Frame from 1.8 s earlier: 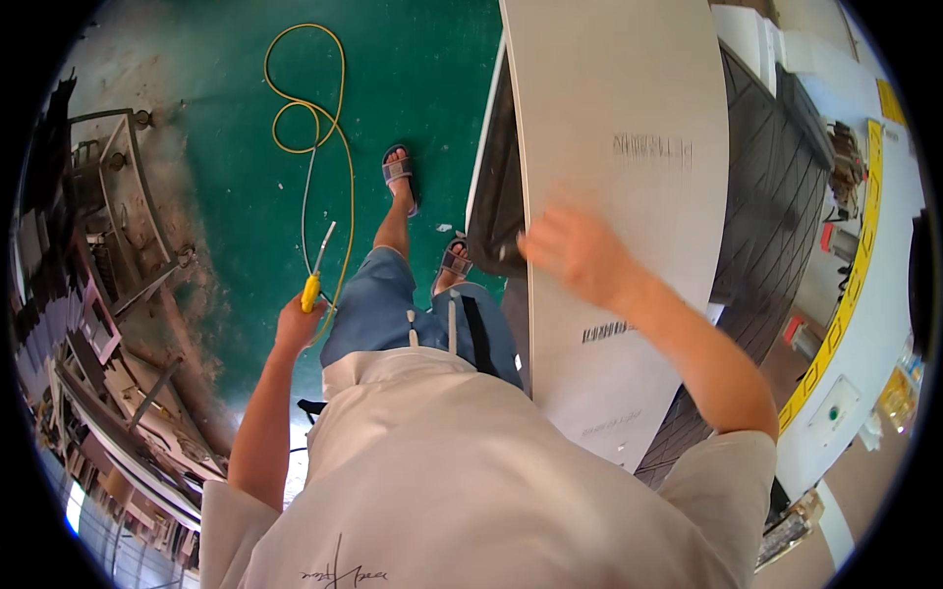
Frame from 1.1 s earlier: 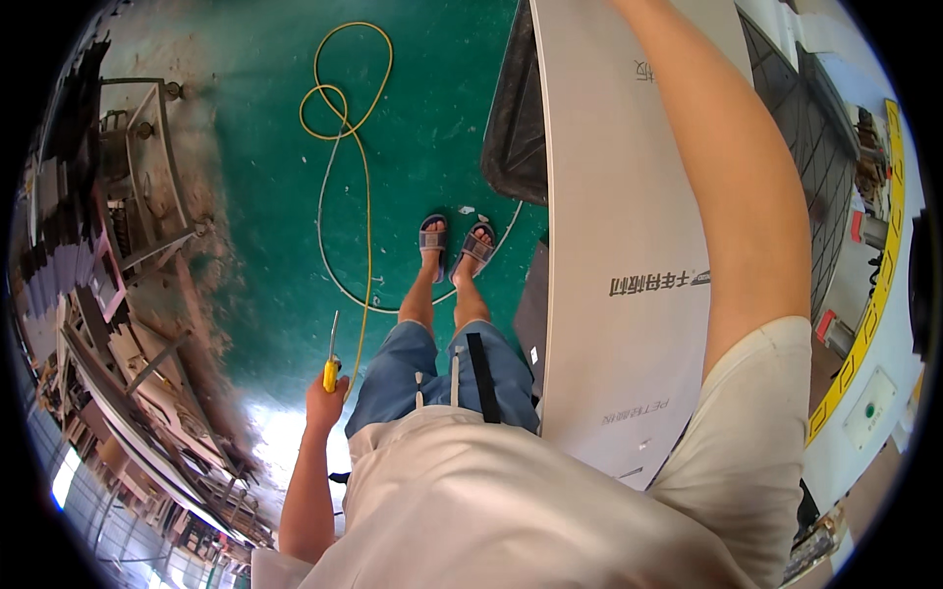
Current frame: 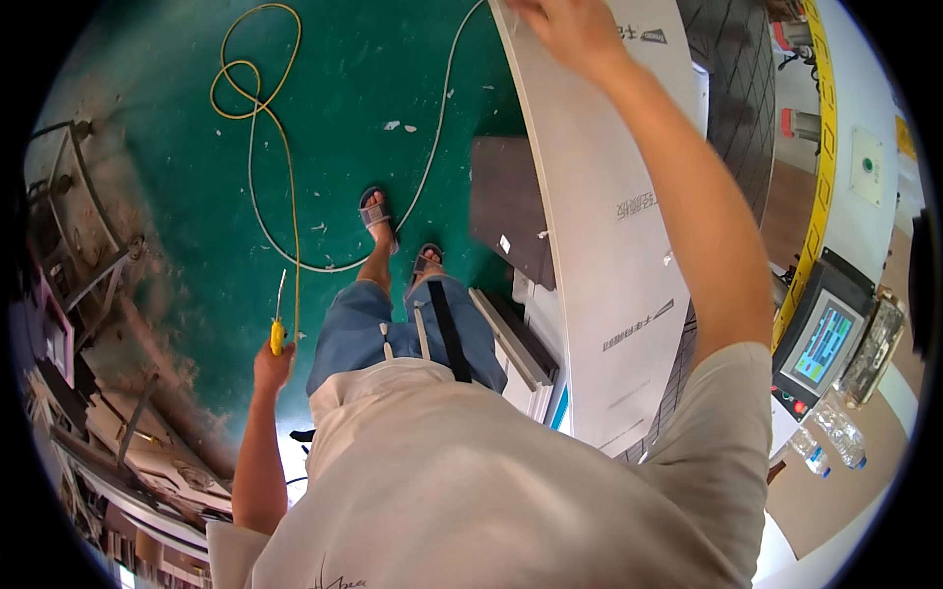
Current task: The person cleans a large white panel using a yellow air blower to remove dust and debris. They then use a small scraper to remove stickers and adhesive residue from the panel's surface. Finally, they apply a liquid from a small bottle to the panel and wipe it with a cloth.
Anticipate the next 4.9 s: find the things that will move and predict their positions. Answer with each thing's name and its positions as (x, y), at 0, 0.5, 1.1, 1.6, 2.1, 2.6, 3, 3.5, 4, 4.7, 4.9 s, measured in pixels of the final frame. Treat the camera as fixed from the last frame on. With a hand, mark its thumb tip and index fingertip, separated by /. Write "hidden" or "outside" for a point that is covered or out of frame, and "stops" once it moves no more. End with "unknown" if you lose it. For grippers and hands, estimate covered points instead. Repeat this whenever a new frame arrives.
yellow air blower gun with hose: (277, 336) (312, 346) (372, 423) (363, 437) (344, 397) (353, 416) (387, 437) (382, 456) (392, 453) (460, 480) (491, 485)
small dark metal scraper: hidden (545, 247) (564, 285) (562, 308) (559, 329) (557, 347) (563, 441) (564, 449) (565, 455) (573, 465) (573, 465)
left hand: (290, 344)/(282, 336) (328, 353)/(318, 343) (381, 428)/(367, 414) (377, 439)/(365, 431) (358, 404)/(349, 394) (364, 423)/(356, 414) (399, 444)/(390, 435) (390, 462)/(378, 453) (403, 459)/(393, 448) (461, 484)/(461, 474) (491, 489)/(493, 480)
right hand: (526, 12)/(520, 9) (569, 253)/(558, 252) (583, 293)/(571, 283) (547, 170)/(539, 161) (586, 337)/(572, 334) (573, 349)/(566, 348) (577, 443)/(573, 445) (587, 415)/(581, 414) (575, 457)/(572, 458) (581, 467)/(579, 467) (574, 476)/(573, 476)

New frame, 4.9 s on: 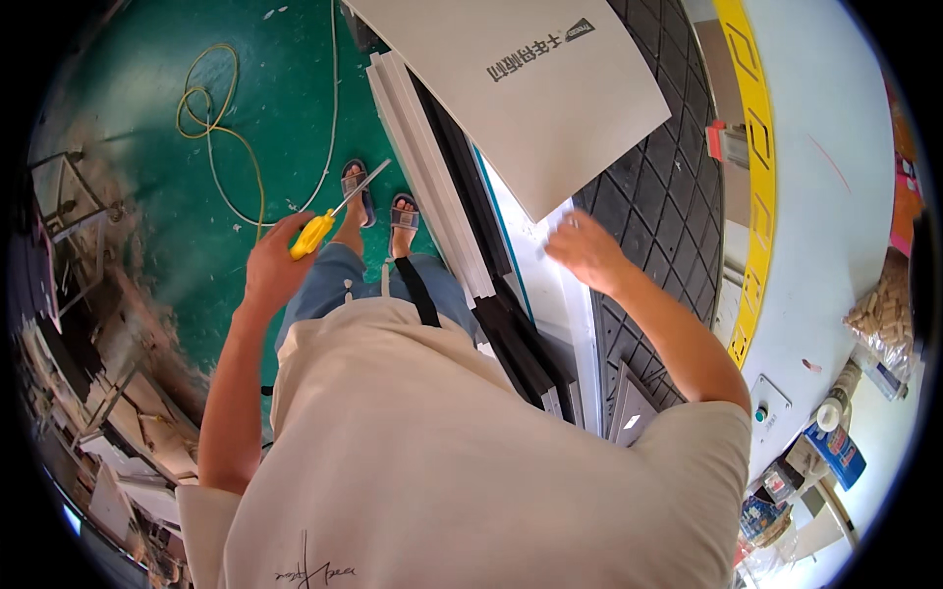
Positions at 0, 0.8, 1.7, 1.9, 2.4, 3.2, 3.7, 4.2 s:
yellow air blower gun with hose: (312, 234) (424, 224) outside outside outside hidden hidden hidden
small dark metal scraper: (512, 184) (552, 236) (517, 141) (478, 64) outside hidden hidden hidden
left hand: (317, 246)/(311, 218) (413, 235)/(385, 228) outside/(305, 4) outside outside unknown
right hand: (559, 251)/(555, 249) (560, 228)/(556, 224) (531, 129)/(539, 130) (491, 53)/(497, 55) outside unknown

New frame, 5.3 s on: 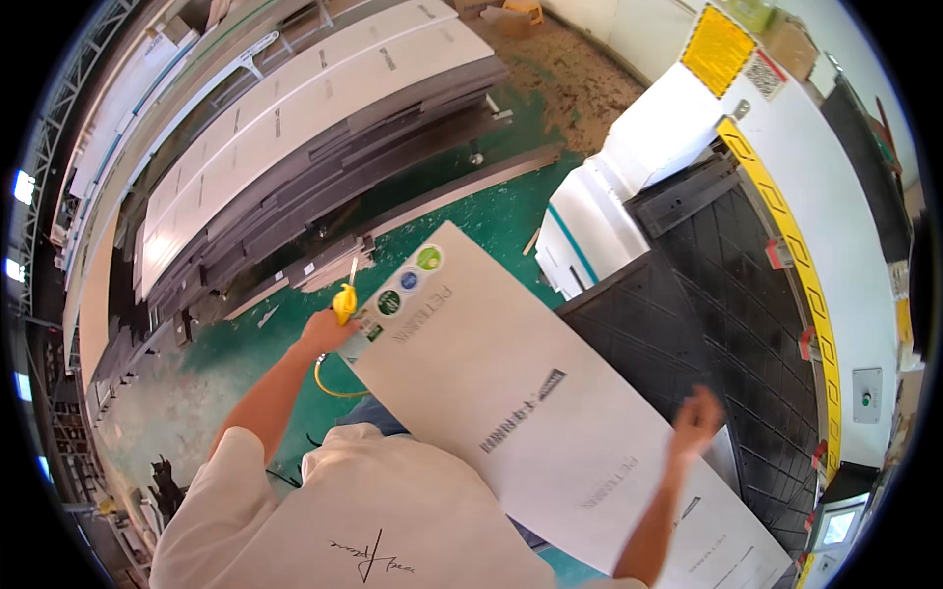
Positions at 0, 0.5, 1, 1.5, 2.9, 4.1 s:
yellow air blower gun with hose: (345, 303) (458, 212) (459, 210) (456, 214) (464, 219) hidden
left hand: (359, 324)/(338, 328) (466, 250)/(454, 257) (472, 245)/(468, 256) (473, 247)/(470, 258) (468, 254)/(465, 256) (589, 280)/(588, 287)
right hand: (693, 403)/(701, 390) (515, 329)/(521, 315) (514, 332)/(525, 317) (516, 334)/(529, 319) (521, 341)/(536, 337) (894, 371)/(902, 390)

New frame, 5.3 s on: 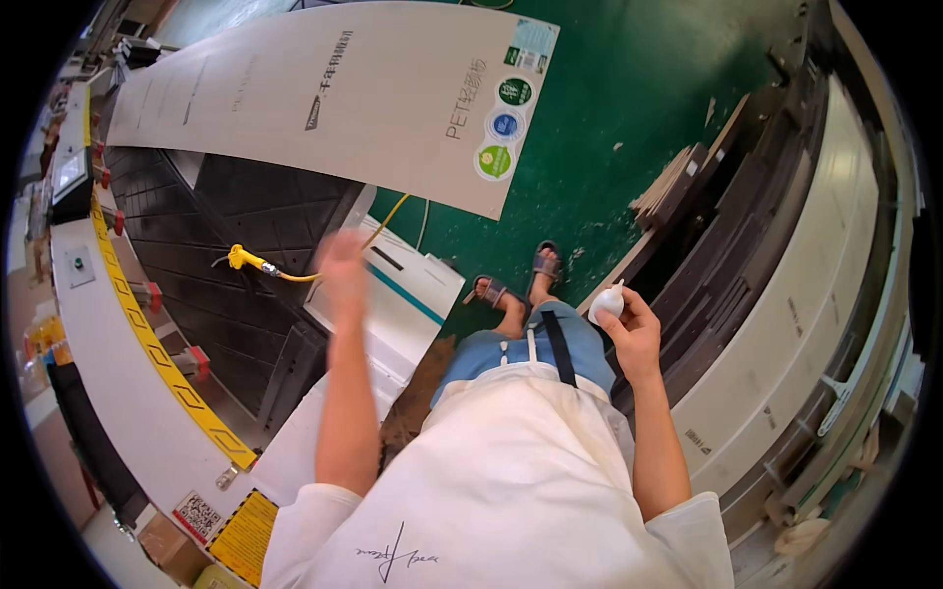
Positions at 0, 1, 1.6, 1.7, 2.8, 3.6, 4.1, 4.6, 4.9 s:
small dark metal scraper: hidden hidden (500, 208) (501, 208) hidden hidden hidden (388, 67) (385, 69)
small white squeeze bottle: (607, 305) (635, 276) (545, 320) (541, 319) (520, 300) (507, 295) (519, 270) (527, 254) (529, 251)
left hand: (363, 240)/(362, 234) (492, 222)/(503, 218) (495, 212)/(494, 211) (496, 212)/(495, 211) (511, 215)/(513, 214) (507, 210)/(538, 215) (539, 170)/(549, 165) (405, 66)/(404, 43) (404, 67)/(406, 45)
right hand: (600, 314)/(608, 290) (630, 285)/(633, 264) (540, 328)/(547, 308) (537, 327)/(544, 307) (516, 309)/(520, 288) (503, 306)/(508, 283) (513, 281)/(521, 259) (517, 263)/(526, 246) (520, 259)/(529, 243)

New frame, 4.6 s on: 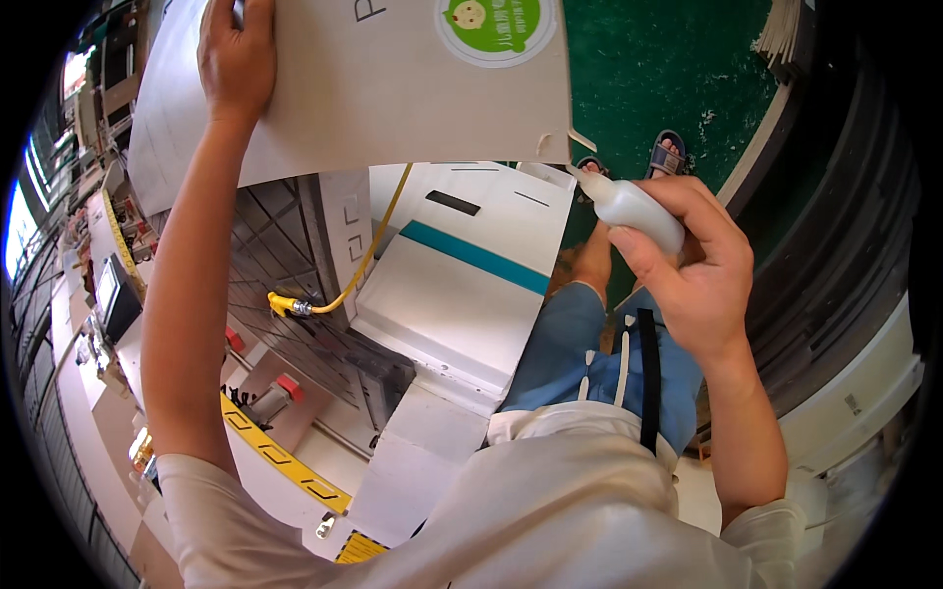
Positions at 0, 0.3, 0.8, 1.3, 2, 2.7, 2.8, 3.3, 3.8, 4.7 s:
small white squeeze bottle: (637, 215) (640, 215) (655, 210) (664, 207) (654, 219) (644, 220) (641, 218) (636, 236) (635, 236) (630, 228)
right hand: (619, 240)/(633, 196) (622, 239)/(638, 192) (630, 228)/(650, 182) (639, 229)/(655, 183) (628, 235)/(648, 196) (620, 232)/(638, 194) (619, 232)/(636, 194) (615, 245)/(635, 214) (612, 251)/(635, 217) (608, 237)/(628, 208)

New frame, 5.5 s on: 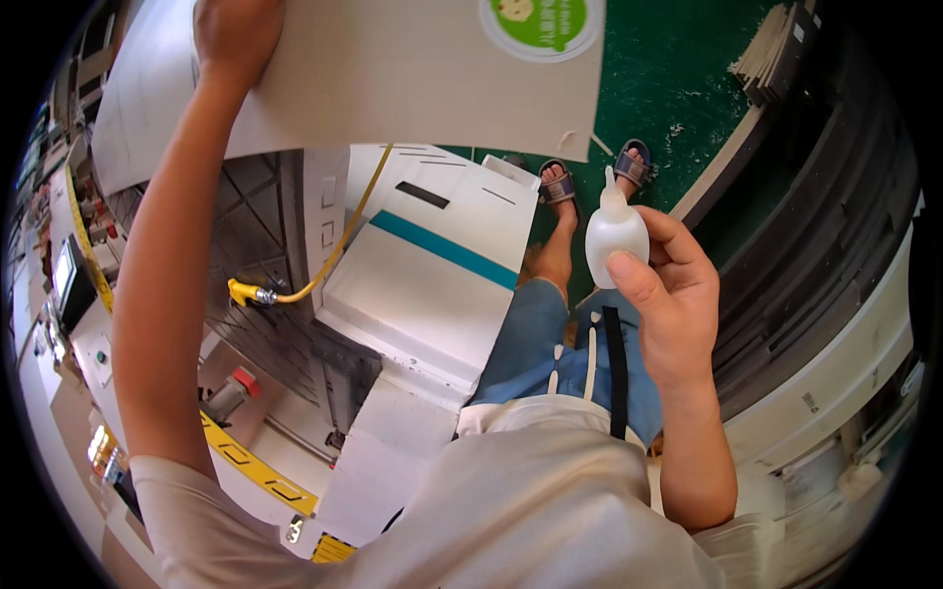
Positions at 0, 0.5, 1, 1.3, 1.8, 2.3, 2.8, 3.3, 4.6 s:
yellow air blower gun with hose: (242, 292) (242, 292) (242, 292) (242, 292) (242, 292) (242, 292) (242, 292) (240, 261) (220, 283)
small white squeeze bottle: (616, 241) (610, 234) (615, 246) (607, 243) (626, 252) (594, 300) (168, 374) (87, 487) hidden
left hand: outside outside outside outside outside outside (245, 230)/(221, 253) (279, 230)/(268, 243) (266, 259)/(247, 256)
right hand: (614, 261)/(616, 212) (629, 243)/(595, 201) (655, 243)/(581, 211) (643, 238)/(569, 204) (657, 244)/(591, 214) (586, 327)/(594, 273) (229, 381)/(147, 361) (99, 497)/(87, 478) (153, 355)/(155, 348)

